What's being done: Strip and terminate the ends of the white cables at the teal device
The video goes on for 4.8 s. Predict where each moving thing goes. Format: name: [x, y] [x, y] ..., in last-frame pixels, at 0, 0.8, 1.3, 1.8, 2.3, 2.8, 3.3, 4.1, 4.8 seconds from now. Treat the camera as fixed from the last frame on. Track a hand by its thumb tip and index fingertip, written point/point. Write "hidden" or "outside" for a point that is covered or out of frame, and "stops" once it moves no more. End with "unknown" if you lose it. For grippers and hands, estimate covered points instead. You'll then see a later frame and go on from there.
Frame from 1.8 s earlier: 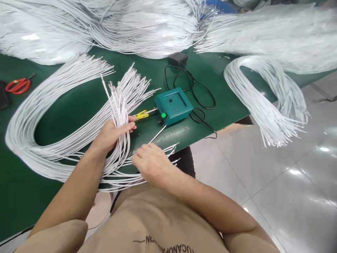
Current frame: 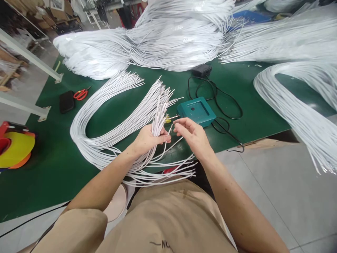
bundle of white cables: [147, 155] [146, 145] [146, 145] [145, 143] [145, 147] stops
yellow alligator clip: [168, 120] [163, 120] [156, 118] [159, 120] [162, 120] stops
left hand: [172, 138]/[164, 137] [159, 123]/[158, 115] [159, 122]/[158, 114] [157, 121]/[156, 115] [158, 124]/[155, 118] [160, 128]/[157, 120] [156, 127]/[153, 122] [157, 128]/[156, 121] [158, 128]/[152, 127]
right hand: [174, 127]/[174, 127] [168, 115]/[169, 117] [155, 111]/[158, 116] [159, 114]/[161, 119] [170, 118]/[168, 119] [171, 114]/[170, 110] [180, 107]/[179, 100] [161, 140]/[159, 144] [160, 150]/[164, 158]

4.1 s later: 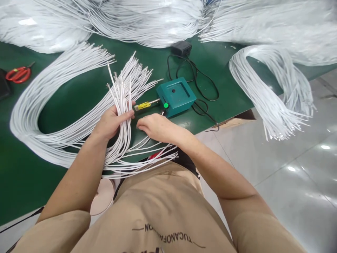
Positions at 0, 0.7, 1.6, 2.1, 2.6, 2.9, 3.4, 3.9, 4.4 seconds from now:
bundle of white cables: [123, 139] [122, 136] [116, 137] [114, 138] [118, 138] [120, 135] [123, 134] [127, 137] [124, 136]
yellow alligator clip: [143, 106] [143, 106] hidden hidden hidden hidden [129, 104] stops
left hand: [134, 112]/[134, 104] [135, 111]/[129, 111] [130, 105]/[123, 109] [130, 107]/[123, 111] [130, 106]/[129, 97] [130, 106]/[132, 96] [133, 108]/[132, 100] [137, 112]/[135, 103] [134, 111]/[132, 103]
right hand: [140, 125]/[140, 130] [139, 136]/[145, 143] [126, 98]/[132, 102] [120, 89]/[127, 101] [126, 98]/[129, 101] [133, 100]/[135, 107] [145, 100]/[144, 102] [150, 98]/[148, 103] [155, 90]/[155, 81]

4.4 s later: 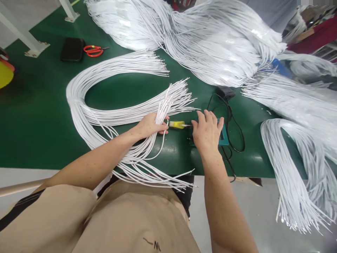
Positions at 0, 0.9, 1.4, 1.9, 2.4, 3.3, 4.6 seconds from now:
right hand: [196, 120]/[198, 112] [176, 115]/[178, 120] [171, 117]/[172, 119] [175, 116]/[171, 113] [176, 120]/[176, 123] [184, 126]/[180, 123] [181, 125]/[180, 123]

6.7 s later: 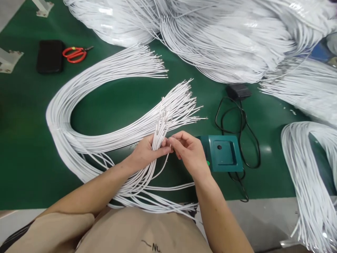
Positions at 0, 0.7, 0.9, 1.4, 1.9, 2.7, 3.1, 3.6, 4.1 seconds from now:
left hand: [173, 148]/[163, 147] [171, 148]/[162, 145] [170, 148]/[165, 146] [171, 147]/[164, 146] [170, 149]/[164, 149] [172, 154]/[176, 139] [171, 155]/[174, 141] [169, 153]/[168, 139] [168, 155]/[169, 141]
right hand: [171, 136]/[173, 142] [167, 140]/[170, 144] [179, 130]/[175, 137] [171, 138]/[169, 141] [174, 136]/[170, 142] [176, 147]/[174, 151] [181, 149]/[179, 145] [188, 148]/[183, 148] [191, 145]/[189, 139]

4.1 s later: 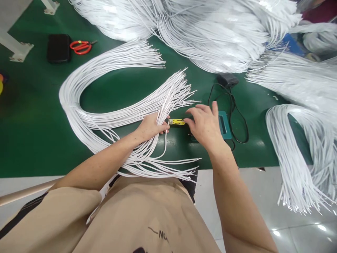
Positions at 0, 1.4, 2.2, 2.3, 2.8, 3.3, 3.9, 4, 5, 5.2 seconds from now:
left hand: [170, 128]/[169, 118] [172, 125]/[166, 124] [172, 126]/[163, 122] [171, 126]/[164, 122] [173, 126]/[174, 119] [172, 127]/[174, 117] [170, 127]/[170, 117] [170, 127]/[169, 117] [171, 127]/[169, 121] [170, 126]/[169, 121]
right hand: [189, 118]/[187, 114] [169, 114]/[172, 120] [172, 110]/[172, 120] [174, 112]/[172, 120] [172, 118]/[172, 122] [172, 119]/[172, 123] [183, 122]/[182, 123] [184, 122]/[181, 124] [165, 140]/[164, 140] [159, 154]/[157, 158]

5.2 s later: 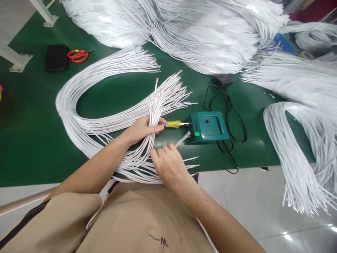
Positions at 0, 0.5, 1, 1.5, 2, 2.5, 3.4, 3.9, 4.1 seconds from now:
left hand: [164, 128]/[164, 123] [166, 130]/[163, 125] [167, 129]/[159, 125] [166, 129]/[158, 125] [166, 129]/[165, 118] [166, 130]/[169, 120] [164, 128]/[165, 119] stops
right hand: [155, 157]/[154, 161] [167, 113]/[170, 118] [166, 120]/[170, 123] [167, 113]/[167, 121] [167, 120]/[166, 123] [167, 123]/[167, 125] [181, 125]/[176, 120] [181, 122]/[178, 116] [189, 119]/[192, 107]

